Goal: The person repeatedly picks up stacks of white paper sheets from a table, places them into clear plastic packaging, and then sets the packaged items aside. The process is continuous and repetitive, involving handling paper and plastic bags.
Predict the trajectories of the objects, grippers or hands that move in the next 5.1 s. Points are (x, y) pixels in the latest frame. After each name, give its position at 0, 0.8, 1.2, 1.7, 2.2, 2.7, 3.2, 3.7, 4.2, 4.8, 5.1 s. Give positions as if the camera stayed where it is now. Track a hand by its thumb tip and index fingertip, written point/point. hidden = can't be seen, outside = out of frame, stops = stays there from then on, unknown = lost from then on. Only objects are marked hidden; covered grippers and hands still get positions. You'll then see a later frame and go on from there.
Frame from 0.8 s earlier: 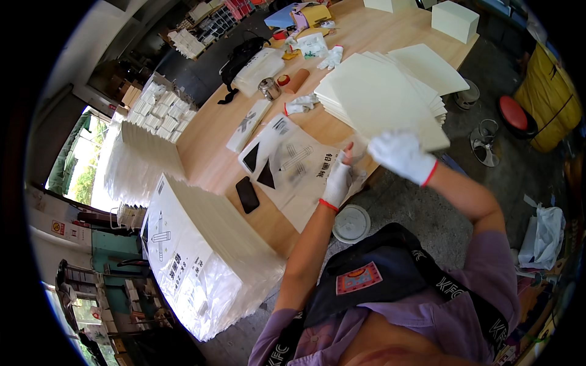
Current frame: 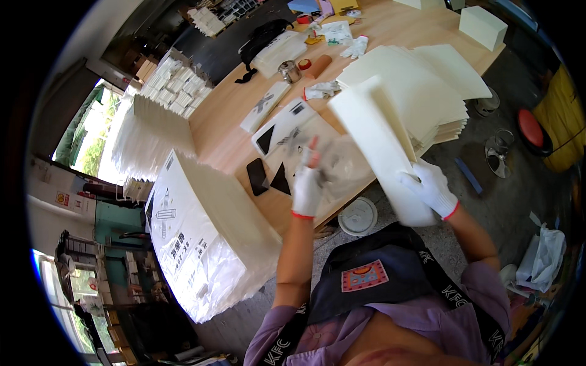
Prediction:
stack of white paper sheets: (382, 148) (329, 155) (326, 184) (333, 200) (331, 190) (287, 191) (178, 226) (178, 219) stops
clear printed plastic bag: (322, 170) (315, 151) (319, 176) (334, 203) (334, 198) (291, 198) (182, 236) stops
clear printed plastic bag: hidden (292, 166) (292, 166) (292, 166) (292, 166) (292, 166) (292, 166) (292, 166) (303, 161) (299, 147) (307, 156)
left hand: (322, 157)/(321, 138) (374, 183)/(379, 171) (352, 221)/(351, 213) (331, 267)/(324, 272) (310, 262)/(309, 263) (297, 242)/(293, 244) (184, 299)/(181, 293) (328, 221)/(326, 220) (329, 180)/(328, 183) (291, 149)/(290, 145) (340, 168)/(340, 170)
right hand: (402, 177)/(406, 170) (344, 168)/(334, 169) (374, 194)/(376, 184) (400, 236)/(407, 236) (398, 204)/(400, 207) (346, 210)/(335, 212) (210, 229)/(231, 217) (351, 236)/(358, 228) (363, 221)/(368, 221) (363, 171)/(368, 174) (343, 164)/(344, 166)

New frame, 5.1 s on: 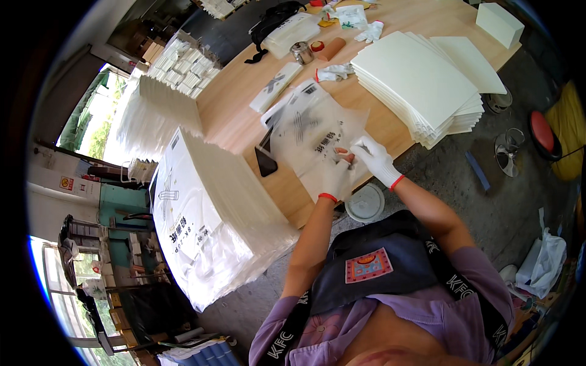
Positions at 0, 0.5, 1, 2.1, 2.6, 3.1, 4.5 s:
stack of white paper sheets: (414, 76) (414, 76) (414, 76) (412, 92) (395, 132) (383, 164) (345, 184)
clear printed plastic bag: (319, 139) (335, 158) (343, 157) (339, 132) (343, 142) (292, 148) (317, 179)
left hand: (349, 153)/(349, 156) (329, 151)/(329, 145) (367, 157)/(366, 146) (386, 133)/(392, 131) (394, 176)/(391, 150) (326, 158)/(320, 130) (330, 245)/(325, 248)
right hand: (353, 150)/(354, 151) (389, 167)/(395, 169) (364, 162)/(364, 158) (418, 151)/(418, 145) (402, 160)/(401, 148) (404, 181)/(411, 174) (406, 211)/(412, 210)

